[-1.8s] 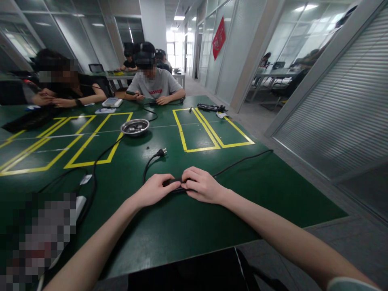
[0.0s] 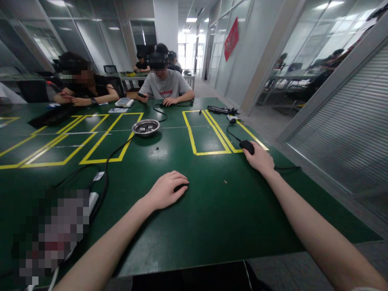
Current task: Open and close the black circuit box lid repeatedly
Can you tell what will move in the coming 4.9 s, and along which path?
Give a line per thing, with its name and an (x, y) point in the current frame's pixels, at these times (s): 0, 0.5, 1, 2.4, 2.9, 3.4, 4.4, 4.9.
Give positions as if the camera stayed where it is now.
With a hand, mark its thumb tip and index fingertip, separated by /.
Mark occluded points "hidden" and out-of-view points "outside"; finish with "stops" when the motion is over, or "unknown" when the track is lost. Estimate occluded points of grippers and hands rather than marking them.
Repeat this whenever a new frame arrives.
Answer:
green circuit board with black power cord: (247, 148) (263, 146) (254, 150) hidden (197, 195) (195, 184) (190, 185) (188, 186)
black circuit box lid: (247, 146) (263, 143) (260, 144) hidden (195, 181) (192, 175) stops
black circuit box base shell: (246, 150) (262, 148) (252, 152) hidden (196, 198) stops
left hand: (187, 187)/(190, 187) (187, 188)/(190, 187) (187, 187)/(190, 187) (187, 188)/(189, 187) (195, 203)/(192, 192) (190, 197)/(191, 186) (185, 193)/(189, 181) (182, 192)/(189, 180)
right hand: (243, 150)/(248, 143) (258, 146)/(267, 142) (259, 145)/(263, 145) unknown

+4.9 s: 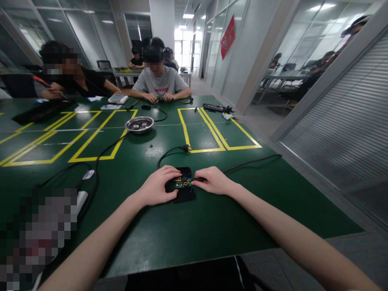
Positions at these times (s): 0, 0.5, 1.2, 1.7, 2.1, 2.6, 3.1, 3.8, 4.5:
green circuit board with black power cord: (182, 184) (181, 183) (181, 180) (181, 181) (184, 193) stops
left hand: (175, 190)/(183, 177) (178, 188)/(183, 177) (173, 175)/(169, 180) (171, 171)/(159, 184) (173, 182)/(160, 194) (172, 182)/(162, 193) (173, 182)/(167, 192) (172, 177)/(167, 186) (169, 170)/(168, 170)
right hand: (191, 183)/(199, 184) (190, 183)/(197, 183) (190, 180)/(196, 181) (190, 181)/(196, 182) (194, 187)/(199, 191) (192, 184)/(202, 192) (191, 184)/(196, 190) (194, 177)/(196, 180) (196, 175)/(188, 167)

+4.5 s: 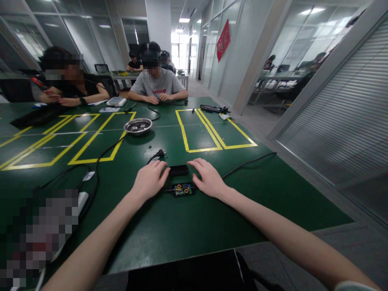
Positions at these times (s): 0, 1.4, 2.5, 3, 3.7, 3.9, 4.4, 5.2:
green circuit board with black power cord: (183, 190) (183, 190) (183, 185) (184, 185) (181, 184) (184, 182) (184, 181) (226, 142)
black circuit box lid: (178, 171) (181, 179) (183, 183) (184, 183) (180, 180) (184, 180) (184, 179) (226, 141)
black circuit box base shell: (184, 192) (184, 192) (183, 188) (184, 188) (182, 186) (184, 185) (184, 183) (225, 145)
left hand: (168, 170)/(167, 170) (174, 186)/(171, 180) (181, 189)/(180, 185) (183, 190)/(183, 183) (183, 183)/(180, 186) (182, 187)/(180, 182) (181, 184)/(182, 180) (177, 180)/(182, 177)
right hand: (194, 174)/(187, 166) (190, 177)/(186, 175) (186, 190)/(185, 184) (184, 190)/(183, 183) (189, 187)/(180, 183) (186, 190)/(180, 178) (187, 185)/(181, 177) (223, 145)/(224, 135)

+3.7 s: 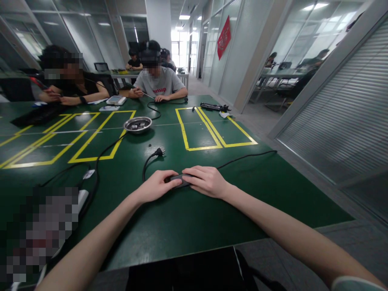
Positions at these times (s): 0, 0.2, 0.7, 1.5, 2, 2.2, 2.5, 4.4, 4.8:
green circuit board with black power cord: (181, 182) (183, 180) (183, 179) (225, 141) (244, 141) (243, 144) (247, 143) hidden (193, 183)
black circuit box lid: (179, 179) (183, 178) (183, 177) (225, 139) (243, 140) (242, 142) (247, 141) hidden (188, 177)
black circuit box base shell: (181, 184) (183, 183) (183, 182) (224, 143) (242, 143) (241, 145) (246, 145) hidden (190, 194)
left hand: (182, 181)/(180, 185) (181, 185)/(179, 180) (181, 182)/(181, 178) (177, 178)/(181, 175) (177, 178)/(181, 178) (178, 179)/(183, 179) (178, 179)/(182, 179) (179, 180)/(183, 182) (185, 189)/(184, 177)
right hand: (188, 185)/(180, 182) (185, 188)/(179, 177) (186, 183)/(180, 175) (223, 143)/(223, 133) (240, 141)/(247, 137) stops

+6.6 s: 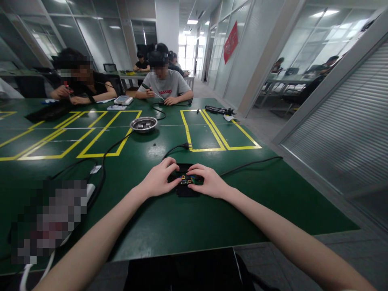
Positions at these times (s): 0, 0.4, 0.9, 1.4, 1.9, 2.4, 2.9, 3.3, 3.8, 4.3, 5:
left hand: (180, 179)/(179, 173) (178, 177)/(178, 178) (177, 176)/(181, 174) (178, 176)/(182, 174) (178, 173)/(179, 174) (171, 179)/(172, 182) (172, 183)/(172, 185) (172, 185)/(172, 185) (174, 185)/(174, 187) (174, 184)/(173, 188) (177, 181)/(174, 186)
right hand: (189, 186)/(185, 177) (190, 185)/(185, 171) (193, 177)/(191, 171) (191, 185)/(194, 177) (195, 175)/(197, 176) (196, 179)/(195, 180) (196, 182)/(195, 182) (196, 179)/(197, 183) (196, 179)/(201, 184) (195, 174)/(198, 178) (195, 173)/(193, 169)

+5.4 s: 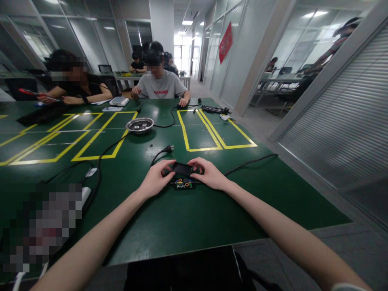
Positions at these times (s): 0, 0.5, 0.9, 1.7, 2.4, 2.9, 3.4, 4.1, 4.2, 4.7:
black circuit box lid: (183, 170) (183, 173) (183, 173) (184, 182) (184, 178) (185, 178) (186, 178) (184, 177) stops
black circuit box base shell: (184, 187) (184, 187) (184, 187) (184, 187) (184, 183) (185, 183) (186, 183) (184, 181) stops
left hand: (173, 173)/(176, 161) (174, 173)/(176, 168) (176, 173)/(176, 169) (179, 194)/(176, 180) (182, 185)/(183, 177) (184, 185)/(181, 179) (184, 184)/(182, 177) (183, 183)/(178, 177) (183, 183)/(179, 176) (186, 181)/(181, 177)
right hand: (192, 175)/(186, 165) (192, 176)/(185, 166) (193, 177)/(186, 168) (193, 189)/(192, 184) (187, 185)/(181, 177) (186, 185)/(181, 178) (187, 183)/(186, 179) (186, 187)/(178, 171) (186, 183)/(180, 173) (187, 180)/(180, 171)

